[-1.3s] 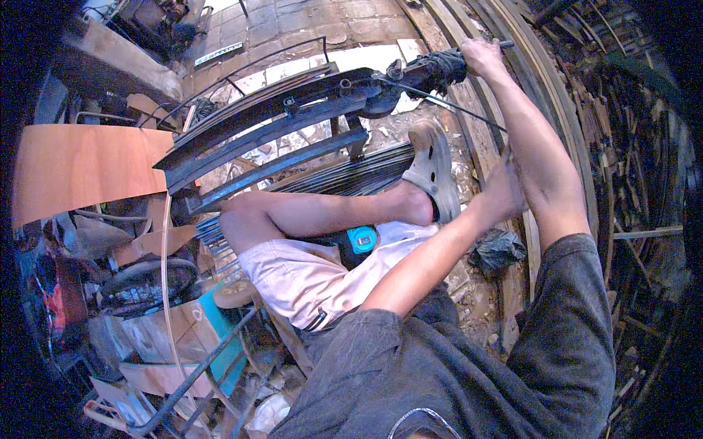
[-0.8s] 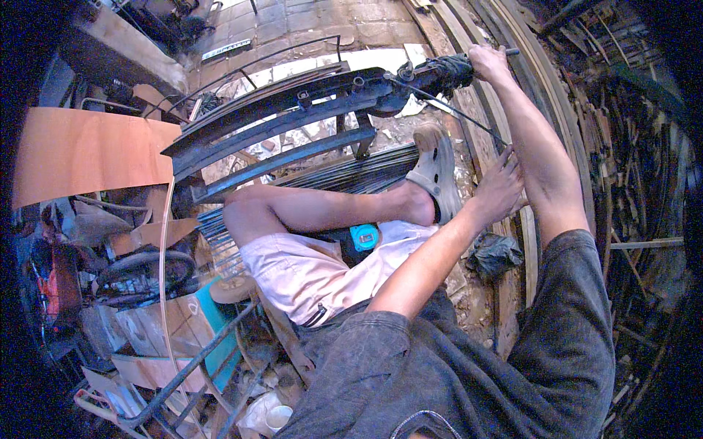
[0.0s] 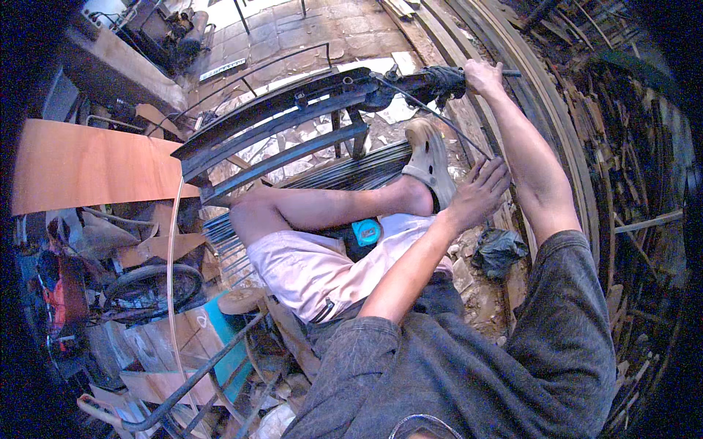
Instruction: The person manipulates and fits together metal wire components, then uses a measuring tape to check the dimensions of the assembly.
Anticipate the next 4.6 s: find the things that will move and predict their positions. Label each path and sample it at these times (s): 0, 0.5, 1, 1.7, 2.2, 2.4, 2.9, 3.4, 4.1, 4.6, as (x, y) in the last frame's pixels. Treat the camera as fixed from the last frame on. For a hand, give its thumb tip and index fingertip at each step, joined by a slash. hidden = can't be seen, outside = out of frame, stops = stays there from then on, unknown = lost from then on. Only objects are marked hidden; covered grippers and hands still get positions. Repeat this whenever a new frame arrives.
thin bent steel rod: (423, 105) (413, 125) (400, 139) (399, 135) (398, 144) (392, 145) (402, 143) (393, 112) (368, 103) (348, 82)
black cloth-wrapped bender lever: (442, 81) (447, 100) (444, 118) (445, 116) (449, 127) (446, 131) (449, 106) (449, 106) (449, 106) (403, 50)
left hand: (502, 200)/(507, 176) (468, 227)/(474, 209) (442, 243)/(442, 234) (451, 254)/(447, 241) (435, 265)/(434, 252) (430, 266)/(427, 254) (442, 257)/(447, 246) (403, 253)/(403, 235) (314, 161)/(311, 141) (304, 154)/(296, 133)
right hand: (470, 73)/(470, 72) (482, 102)/(484, 99) (484, 128)/(485, 126) (483, 129)/(488, 125) (484, 135)/(488, 137) (483, 141)/(487, 143) (445, 166)/(449, 145) (409, 145)/(406, 137) (406, 107)/(407, 108) (385, 74)/(387, 66)

